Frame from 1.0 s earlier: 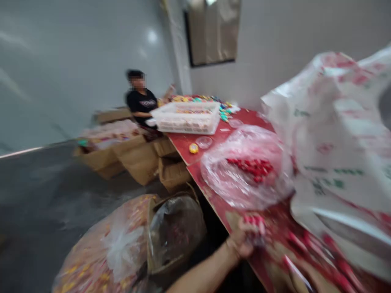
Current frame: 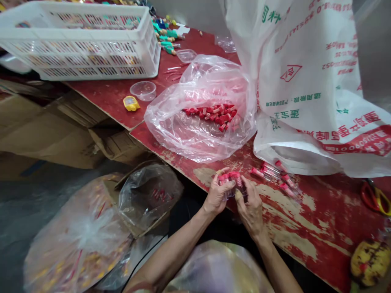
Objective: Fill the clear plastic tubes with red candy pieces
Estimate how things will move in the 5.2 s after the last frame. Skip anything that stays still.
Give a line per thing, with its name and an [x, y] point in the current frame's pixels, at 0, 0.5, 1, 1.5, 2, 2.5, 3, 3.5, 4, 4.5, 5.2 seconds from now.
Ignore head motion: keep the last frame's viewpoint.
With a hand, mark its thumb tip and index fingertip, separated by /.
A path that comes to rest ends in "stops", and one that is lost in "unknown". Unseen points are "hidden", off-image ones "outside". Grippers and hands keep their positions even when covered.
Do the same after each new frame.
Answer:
bunch of clear tubes with red caps: [231, 182] [236, 176] [233, 165] [235, 163] [234, 163] [239, 166] [239, 170] [238, 171] [246, 164] stops
clear tube with red cap: [241, 187] [245, 179] hidden hidden hidden hidden hidden hidden hidden hidden hidden
clear tube with red cap: hidden hidden [259, 174] [269, 192] hidden hidden hidden hidden hidden hidden hidden
clear tube with red cap: hidden hidden hidden [267, 174] [267, 174] [266, 172] [268, 196] hidden hidden hidden hidden
clear tube with red cap: hidden hidden hidden [272, 166] [272, 166] [272, 166] [272, 166] [272, 166] [271, 166] [273, 185] [261, 170]
left hand: [236, 182]/[227, 170] [241, 177]/[232, 166] [240, 169]/[231, 155] [238, 171]/[243, 164] [239, 171]/[242, 164] [245, 180]/[250, 173] [243, 178]/[249, 170] [243, 178]/[248, 170] [244, 174]/[256, 170] [244, 174]/[254, 169] [243, 174]/[253, 168]
right hand: [239, 190]/[240, 177] [241, 181]/[244, 171] [250, 181]/[250, 168] [268, 193]/[269, 196] [269, 195]/[271, 201] [268, 177]/[267, 169] [269, 193]/[274, 198] [265, 190]/[269, 195] [268, 171]/[267, 167] [270, 186]/[274, 190] [260, 175]/[261, 173]

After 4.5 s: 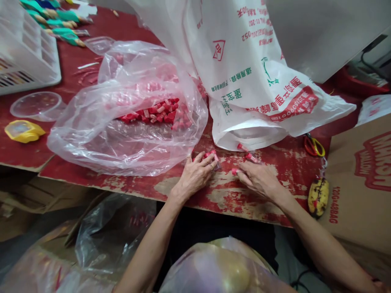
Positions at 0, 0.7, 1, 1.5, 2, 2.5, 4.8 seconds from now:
clear tube with red cap: [238, 173] [224, 161] hidden hidden hidden hidden hidden
left hand: [210, 171]/[218, 162] [210, 171]/[217, 162] [212, 174]/[219, 165] [200, 169]/[204, 156] [198, 167]/[202, 158] [196, 168]/[200, 159] [171, 163]/[177, 159]
right hand: [237, 172]/[242, 174] [227, 166]/[227, 163] [243, 154]/[242, 151] [251, 172]/[256, 177] unknown

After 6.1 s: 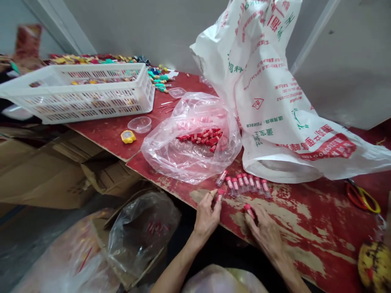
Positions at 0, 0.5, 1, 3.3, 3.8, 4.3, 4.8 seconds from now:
bunch of clear tubes with red caps: [239, 184] [216, 209] [198, 210] [143, 241] hidden hidden hidden
small bunch of clear tubes with red caps: hidden [253, 184] [253, 184] [253, 184] [253, 184] [251, 182] [226, 189]
left hand: [220, 200]/[221, 191] [212, 205]/[213, 202] [198, 208]/[200, 197] [135, 238]/[141, 235] [177, 203]/[177, 197] [241, 189]/[241, 179] [236, 188]/[225, 181]
right hand: [248, 211]/[246, 205] [225, 200]/[223, 189] [218, 182]/[219, 180] [147, 244]/[143, 248] [225, 218]/[217, 212] [246, 190]/[245, 178] [242, 197]/[237, 190]

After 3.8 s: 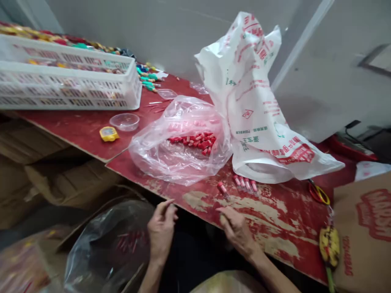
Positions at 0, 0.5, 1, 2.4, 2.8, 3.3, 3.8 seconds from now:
small bunch of clear tubes with red caps: [244, 184] [241, 184] [220, 190] [113, 256] hidden hidden hidden
left hand: [173, 206]/[172, 201] [234, 189]/[233, 181] [231, 188]/[220, 183] [106, 254]/[113, 254] [139, 220]/[136, 221] [203, 214]/[202, 209] [211, 210]/[210, 204]
right hand: [223, 216]/[214, 212] [237, 191]/[235, 180] [235, 196]/[230, 191] [116, 261]/[111, 267] [180, 236]/[177, 238] [251, 190]/[249, 185] [238, 203]/[237, 209]

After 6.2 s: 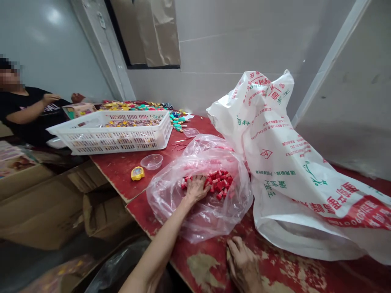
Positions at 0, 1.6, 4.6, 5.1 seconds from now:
left hand: [209, 185]/[207, 179] [208, 216]/[212, 205] unknown
right hand: [232, 250]/[226, 243] [326, 196]/[314, 174] unknown

